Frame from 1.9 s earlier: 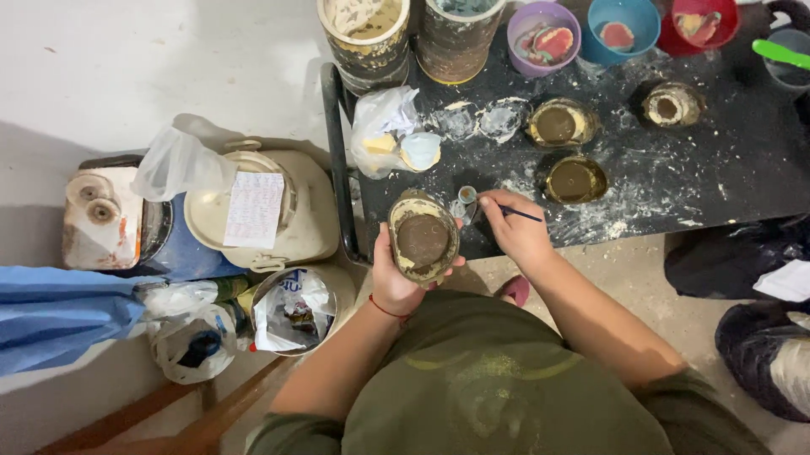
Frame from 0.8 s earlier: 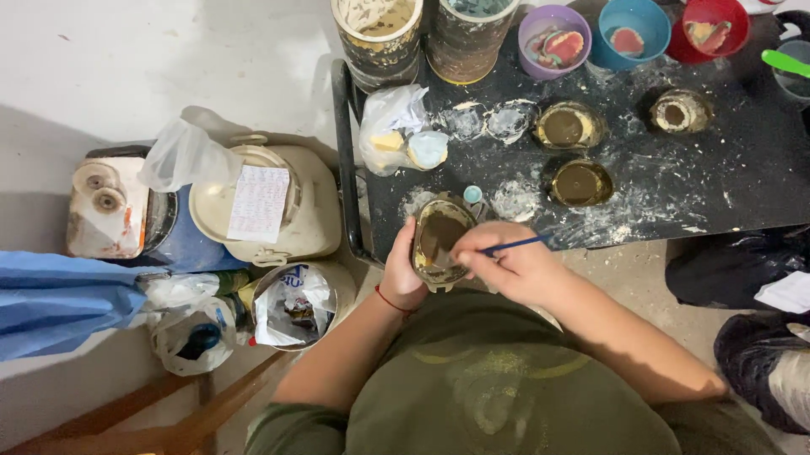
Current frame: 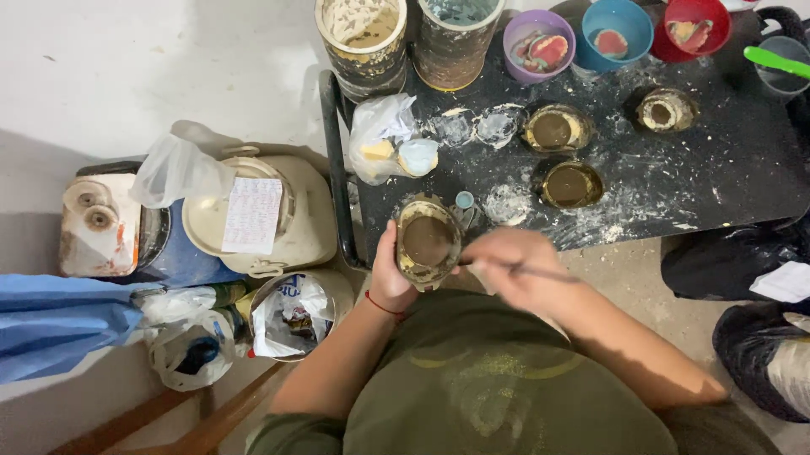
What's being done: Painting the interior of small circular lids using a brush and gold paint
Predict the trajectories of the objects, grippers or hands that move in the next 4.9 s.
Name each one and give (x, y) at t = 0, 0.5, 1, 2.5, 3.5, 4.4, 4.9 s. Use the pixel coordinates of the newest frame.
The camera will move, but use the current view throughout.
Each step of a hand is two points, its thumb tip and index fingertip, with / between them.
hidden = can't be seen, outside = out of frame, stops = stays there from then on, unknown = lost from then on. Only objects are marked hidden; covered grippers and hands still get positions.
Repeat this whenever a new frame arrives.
blue-handled paintbrush: (516, 268) (499, 215) (521, 218) (495, 261) (481, 259) (503, 210) (488, 244)
left hand: (393, 217)/(439, 214) (384, 226)/(426, 225) (389, 225)/(436, 222) (398, 220)/(438, 215) (406, 212)/(442, 218) (381, 219)/(418, 213) (389, 221)/(424, 212)
right hand: (478, 264)/(466, 262) (481, 210)/(477, 206) (499, 212)/(488, 205) (461, 267)/(463, 279) (450, 268)/(439, 275) (481, 208)/(481, 203) (450, 250)/(450, 256)

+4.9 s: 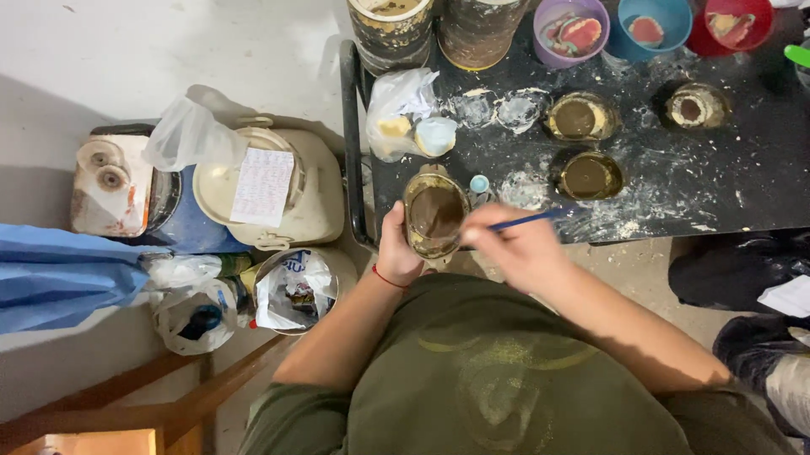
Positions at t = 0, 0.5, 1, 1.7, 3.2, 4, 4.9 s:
blue-handled paintbrush: (504, 225) (497, 224) (490, 252) (490, 239) (542, 205) (503, 230) (501, 199)
left hand: (401, 198)/(438, 191) (407, 200)/(445, 192) (409, 198)/(447, 195) (413, 193)/(451, 200) (441, 246)/(410, 178) (456, 247)/(420, 167) (468, 247)/(421, 178)
right hand: (464, 228)/(463, 234) (466, 223)/(462, 238) (447, 256)/(442, 260) (462, 225)/(451, 219) (507, 194)/(497, 190) (478, 224)/(482, 233) (462, 258)/(469, 197)

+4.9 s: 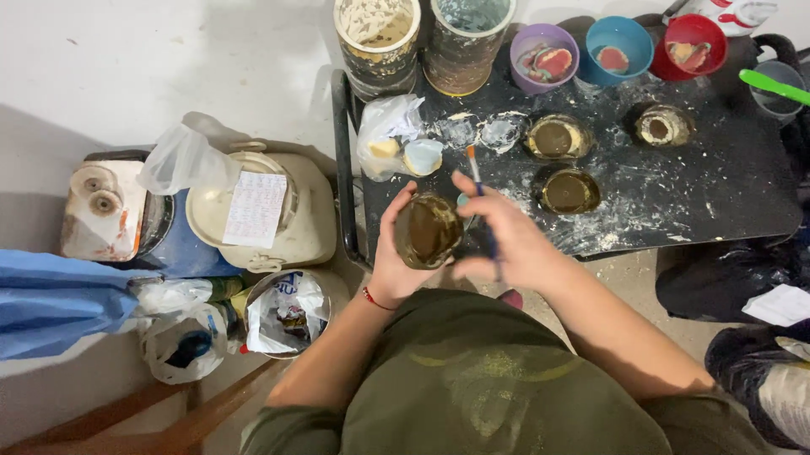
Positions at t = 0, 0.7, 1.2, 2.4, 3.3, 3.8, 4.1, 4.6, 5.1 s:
blue-handled paintbrush: (485, 212) (458, 260) (508, 199) (493, 239) (506, 250) (507, 249) (507, 248) (494, 228) (498, 226)
oval brass lid: (428, 230) (435, 276) (422, 230) (434, 230) (430, 224) (431, 226) (429, 228) (432, 231) (455, 235)
left hand: (456, 259)/(411, 195) (420, 241)/(447, 240) (401, 248)/(410, 199) (422, 246)/(423, 210) (425, 248)/(412, 192) (434, 264)/(413, 190) (435, 270)/(410, 191) (433, 272)/(408, 193) (444, 279)/(424, 195)
right hand: (450, 268)/(456, 211) (459, 290)/(435, 267) (489, 203)/(484, 198) (469, 238)/(473, 246) (473, 238)/(464, 239) (477, 237)/(465, 230) (482, 240)/(479, 245) (451, 276)/(469, 214) (459, 273)/(482, 227)

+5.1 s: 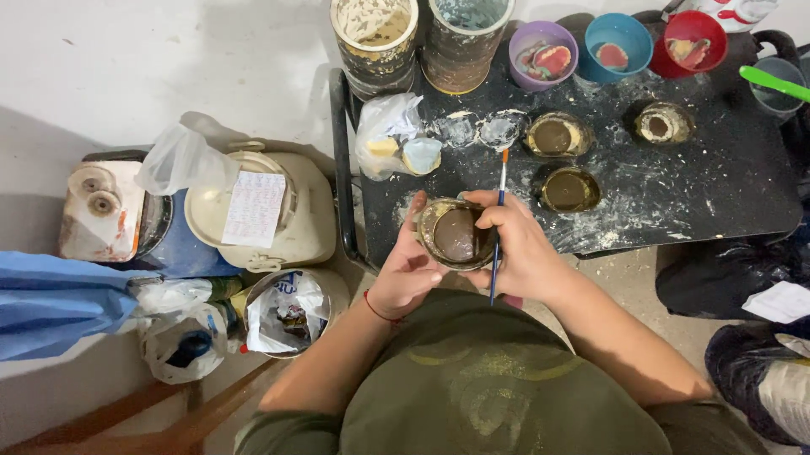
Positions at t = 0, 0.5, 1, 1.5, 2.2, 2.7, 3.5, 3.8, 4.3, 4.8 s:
blue-handled paintbrush: (499, 225) (484, 255) (513, 199) (512, 197) (505, 245) (511, 239) (510, 252) (518, 245) (524, 237) (540, 234)
oval brass lid: (456, 234) (444, 275) (415, 240) (423, 237) (438, 242) (436, 239) (436, 234) (435, 232) (435, 228) (493, 236)
left hand: (444, 278)/(424, 193) (409, 229)/(468, 246) (378, 241)/(398, 209) (383, 234)/(406, 202) (405, 229)/(421, 203) (416, 233)/(423, 201) (430, 246)/(419, 193) (434, 251)/(418, 192) (428, 255)/(412, 190) (475, 272)/(464, 188)
right hand: (460, 272)/(483, 226) (463, 306)/(463, 262) (494, 198)/(486, 191) (496, 197)/(489, 195) (474, 243)/(475, 246) (486, 233)/(484, 241) (484, 249)/(481, 256) (484, 236)/(474, 235) (502, 242)/(488, 221) (482, 274)/(523, 231)

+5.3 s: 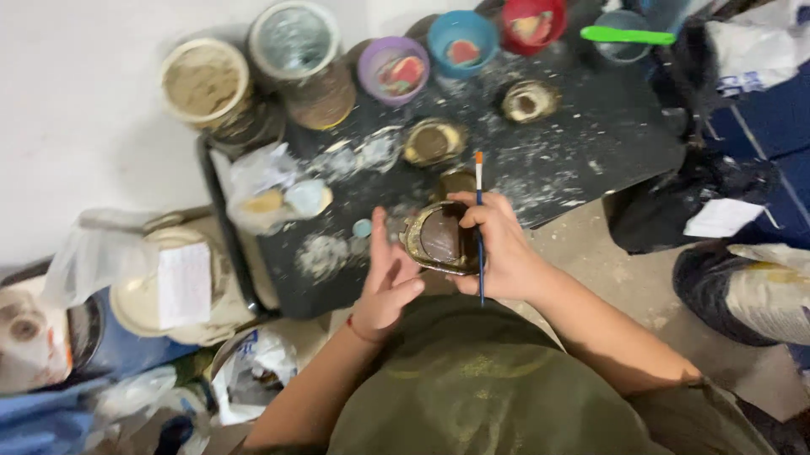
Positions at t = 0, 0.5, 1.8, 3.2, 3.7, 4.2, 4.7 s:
blue-handled paintbrush: (480, 227) (572, 144) (448, 140) (382, 243) (383, 242) (339, 297) (359, 313)
oval brass lid: (444, 236) (547, 160) (555, 156) stops
oval brass lid: (434, 143) (434, 143) (432, 149) (323, 291) (313, 295) (320, 300) (323, 306)
left hand: (419, 285)/(385, 213) (486, 248)/(471, 208) (415, 266)/(404, 241) (270, 280)/(338, 259) (265, 289)/(318, 269) (270, 290)/(326, 282) (281, 291)/(337, 284)
right hand: (447, 279)/(465, 225) (561, 191)/(560, 142) (442, 185)/(441, 135) (369, 240)/(361, 236) (367, 241)/(362, 236) (312, 311)/(311, 311) (333, 326)/(329, 329)

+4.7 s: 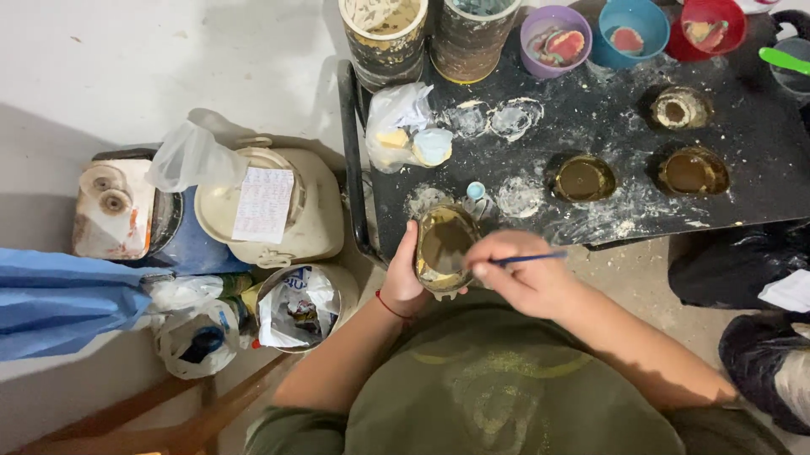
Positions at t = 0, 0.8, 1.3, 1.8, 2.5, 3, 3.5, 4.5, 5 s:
blue-handled paintbrush: (504, 260) (513, 294) (508, 203) (546, 207) (505, 258) (509, 250) (500, 242) (562, 175) (511, 194)
oval brass lid: (447, 249) (446, 244) (440, 237) (440, 239) (448, 239) (446, 233) (443, 235) (429, 219) (428, 210)
left hand: (410, 223)/(465, 232) (410, 218)/(456, 221) (398, 217)/(449, 222) (398, 214)/(451, 223) (419, 216)/(456, 209) (412, 208)/(454, 206) (414, 211)/(452, 208) (395, 193)/(431, 188) (411, 239)/(416, 191)
right hand: (473, 266)/(466, 268) (481, 289)/(476, 289) (492, 201)/(490, 194) (529, 200)/(517, 192) (484, 245)/(485, 250) (495, 250)/(486, 261) (482, 232)/(465, 221) (538, 173)/(523, 173) (496, 194)/(494, 188)

